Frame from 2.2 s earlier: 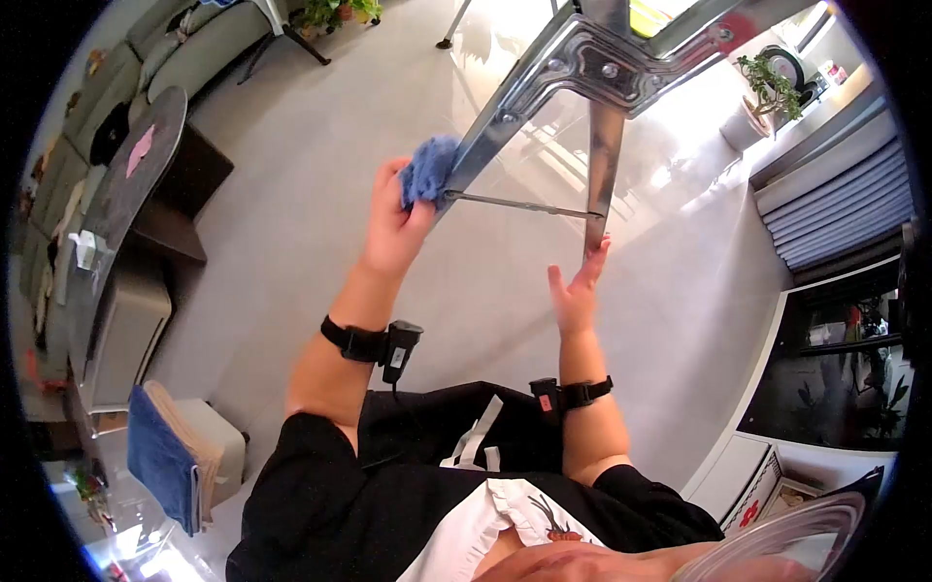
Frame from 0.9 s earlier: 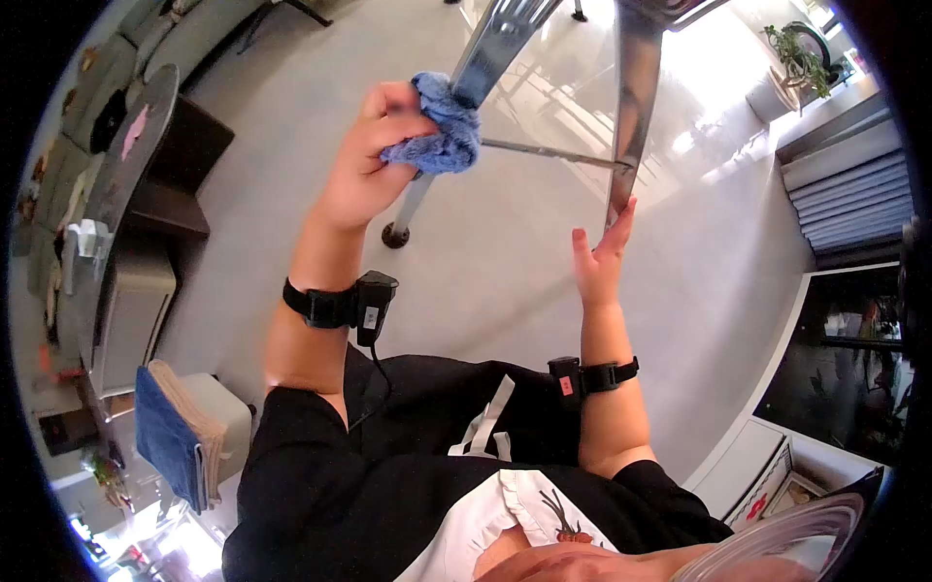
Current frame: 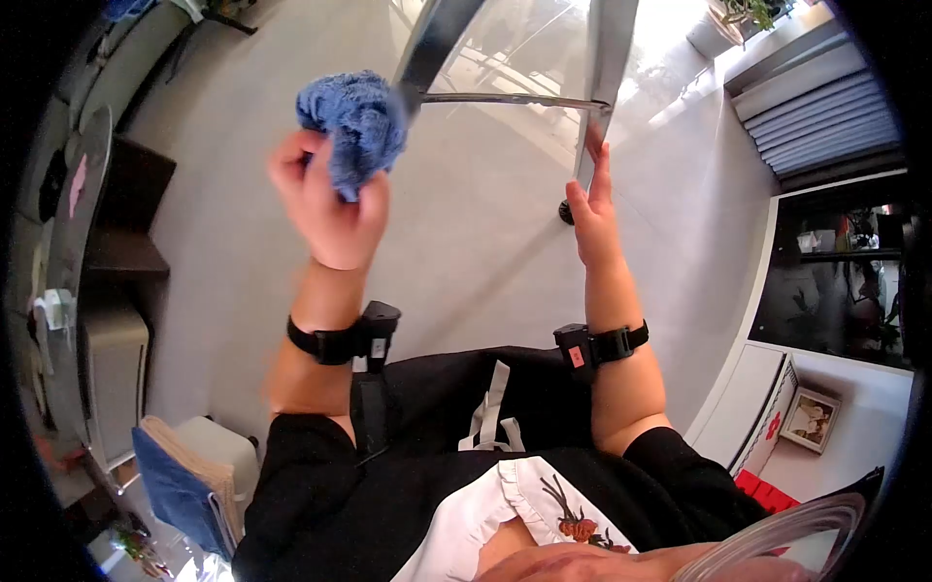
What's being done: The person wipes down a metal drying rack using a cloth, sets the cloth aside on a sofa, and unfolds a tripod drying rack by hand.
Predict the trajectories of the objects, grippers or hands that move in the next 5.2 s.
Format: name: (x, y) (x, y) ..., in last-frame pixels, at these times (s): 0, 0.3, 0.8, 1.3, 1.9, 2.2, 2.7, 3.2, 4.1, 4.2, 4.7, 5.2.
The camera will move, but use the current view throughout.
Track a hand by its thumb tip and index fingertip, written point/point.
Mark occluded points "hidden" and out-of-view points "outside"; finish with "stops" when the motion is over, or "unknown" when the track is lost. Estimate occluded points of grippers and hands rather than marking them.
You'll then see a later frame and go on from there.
small blue cleaning cloth: (352, 124) (517, 108) (607, 179) outside (601, 34) (592, 120) (578, 176) (566, 200) (574, 176) (571, 180) (563, 198) (584, 143)
left hand: (368, 160)/(346, 127) (534, 152)/(532, 106) (591, 230)/(618, 170) (390, 148)/(349, 101) (394, 134)/(375, 100) (384, 135)/(371, 108) (346, 134)/(351, 116) (352, 131)/(341, 110) (349, 132)/(334, 113) (347, 132)/(333, 113) (347, 134)/(349, 130) (367, 133)/(358, 117)
right hand: (566, 182)/(605, 145) (571, 174)/(601, 143) (643, 226)/(620, 151) (713, 4)/outside (593, 34)/outside (591, 124)/(603, 99) (573, 177)/(586, 166) (568, 189)/(571, 186) (557, 189)/(586, 165) (555, 194)/(579, 166) (555, 204)/(567, 186) (558, 144)/(597, 126)

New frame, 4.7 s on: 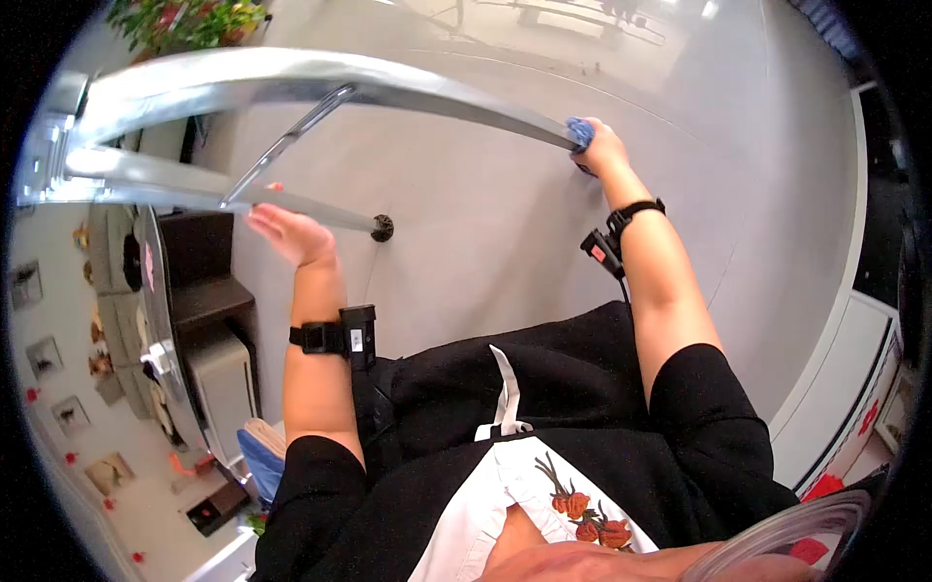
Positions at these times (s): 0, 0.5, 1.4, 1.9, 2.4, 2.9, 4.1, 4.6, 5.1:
small blue cleaning cloth: (581, 140) (490, 89) (527, 238) (306, 199) (412, 198) (374, 267) hidden (43, 415) (43, 254)
left hand: (251, 209)/(267, 193) (269, 197)/(272, 177) (347, 241)/(336, 207) (344, 241)/(332, 210) (350, 246)/(346, 223) (358, 243)/(357, 213) unknown
right hand: (572, 150)/(582, 124) (467, 103)/(487, 61) (534, 234)/(523, 210) (311, 229)/(304, 193) (415, 213)/(417, 201) (380, 274)/(371, 250) unknown

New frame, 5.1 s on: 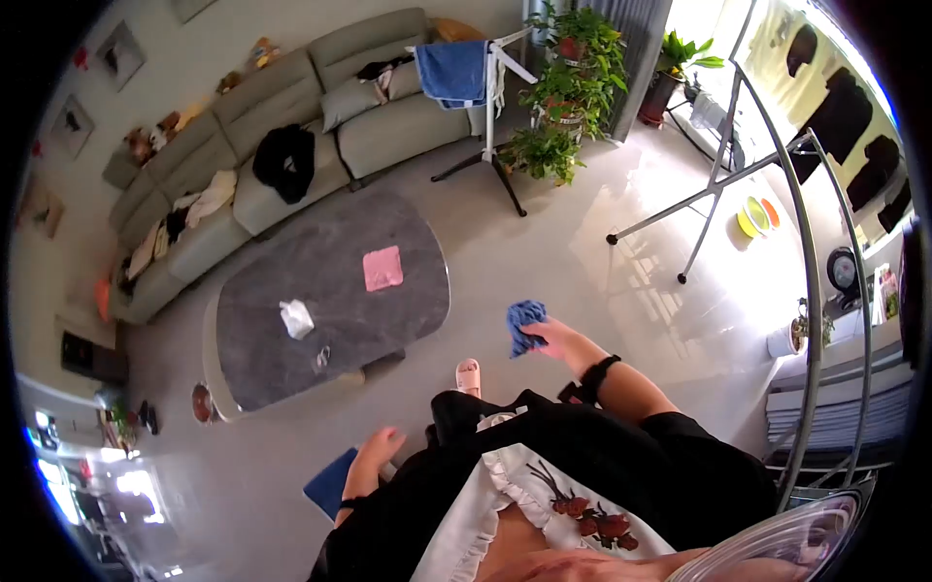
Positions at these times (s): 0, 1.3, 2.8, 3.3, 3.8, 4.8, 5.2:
small blue cleaning cloth: (526, 326) (621, 177) (646, 246) (655, 301) (627, 338) (647, 311) (654, 295)
bunch of white laces: (497, 84) (497, 84) (589, 27) (714, 53) (790, 106) (756, 121) (748, 124)
left hand: (404, 438)/(397, 431) (485, 74)/(484, 70) (597, 6)/(601, 5) (718, 22)/(725, 20) (815, 91)/(818, 94) (773, 94)/(779, 105) (635, 68)/(640, 68)
right hand: (522, 327)/(514, 319) (617, 179)/(618, 175) (633, 245)/(639, 245) (636, 292)/(645, 299) (610, 333)/(616, 342) (636, 304)/(645, 314) (640, 286)/(646, 295)

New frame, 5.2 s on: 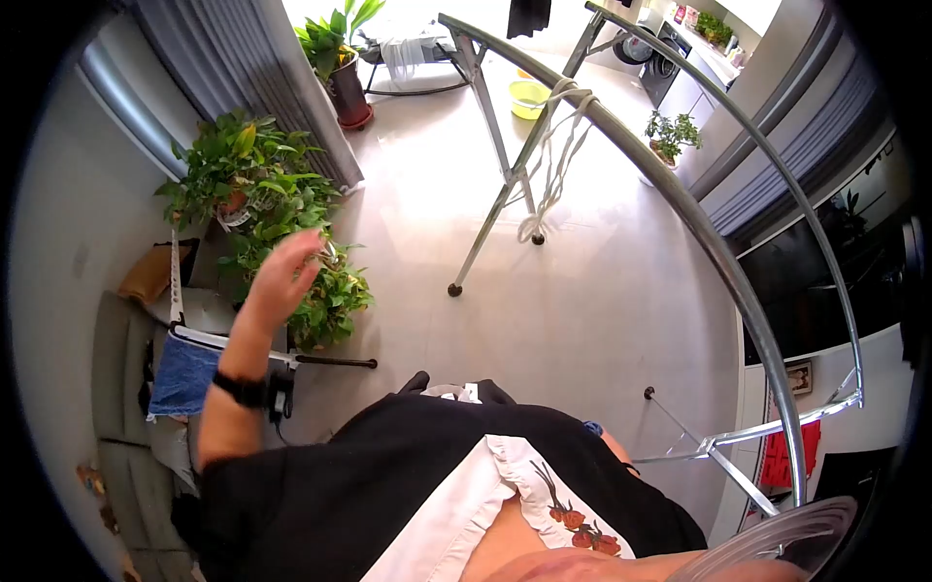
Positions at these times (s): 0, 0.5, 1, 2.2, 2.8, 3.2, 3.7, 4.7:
small blue cleaning cloth: (593, 428) (550, 220) (528, 214) (590, 351) (592, 443) (588, 439) hidden hidden
bunch of white laces: (559, 140) (559, 140) (553, 168) (530, 132) (520, 149) (506, 187) stops
blue towel with white trim: (182, 377) (182, 377) (182, 377) (182, 377) (182, 377) (182, 377) (182, 377) (199, 367)
left hand: (317, 263)/(321, 243) (243, 375)/(242, 364) (234, 393)/(237, 386) (484, 186)/(486, 194) (468, 225)/(465, 220) (475, 212)/(473, 194) (284, 355)/(292, 345) (155, 376)/(154, 373)
right hand: (577, 444)/(584, 428) (544, 235)/(569, 187) (525, 221)/(524, 194) (585, 361)/(601, 327) (582, 454)/(590, 442) (580, 449)/(593, 434) (568, 414)/(576, 397) unknown

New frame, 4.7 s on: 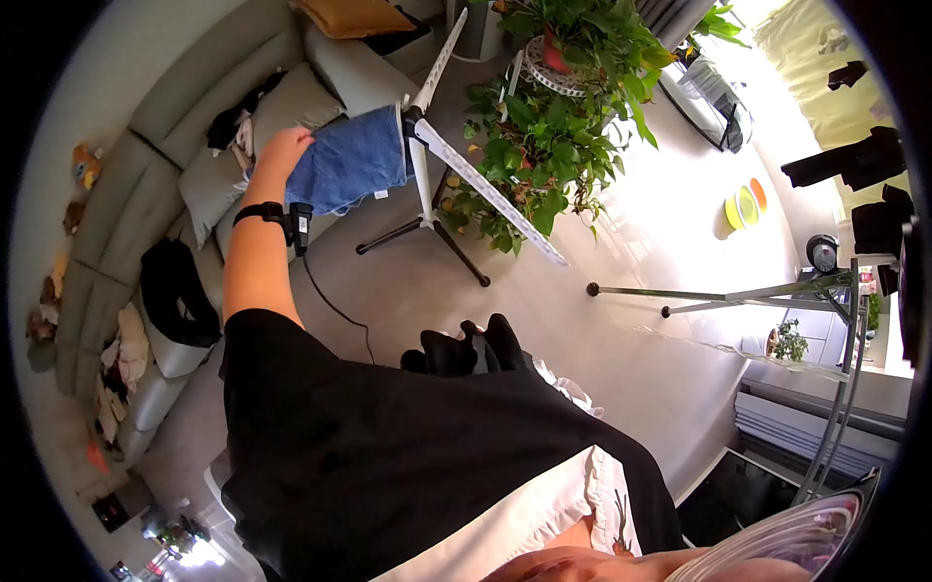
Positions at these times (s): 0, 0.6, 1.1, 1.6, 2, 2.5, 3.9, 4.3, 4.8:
small blue cleaning cloth: hidden hidden hidden hidden hidden (590, 403) (560, 468) (556, 480) (558, 513)
blue towel with white trim: (349, 159) (281, 124) (280, 243) (257, 199) (313, 24) (351, 71) stops
white tripod drying rack: (414, 119) (414, 119) (414, 119) (414, 119) (414, 119) (414, 119) (453, 211) (505, 343) (596, 430)
left hand: (311, 139)/(309, 132) (211, 72)/(209, 58) (166, 244)/(178, 217) (93, 193)/(111, 160) outside (284, 15)/(277, 23) (420, 242)/(403, 224) (463, 365)/(457, 347) (560, 427)/(570, 415)

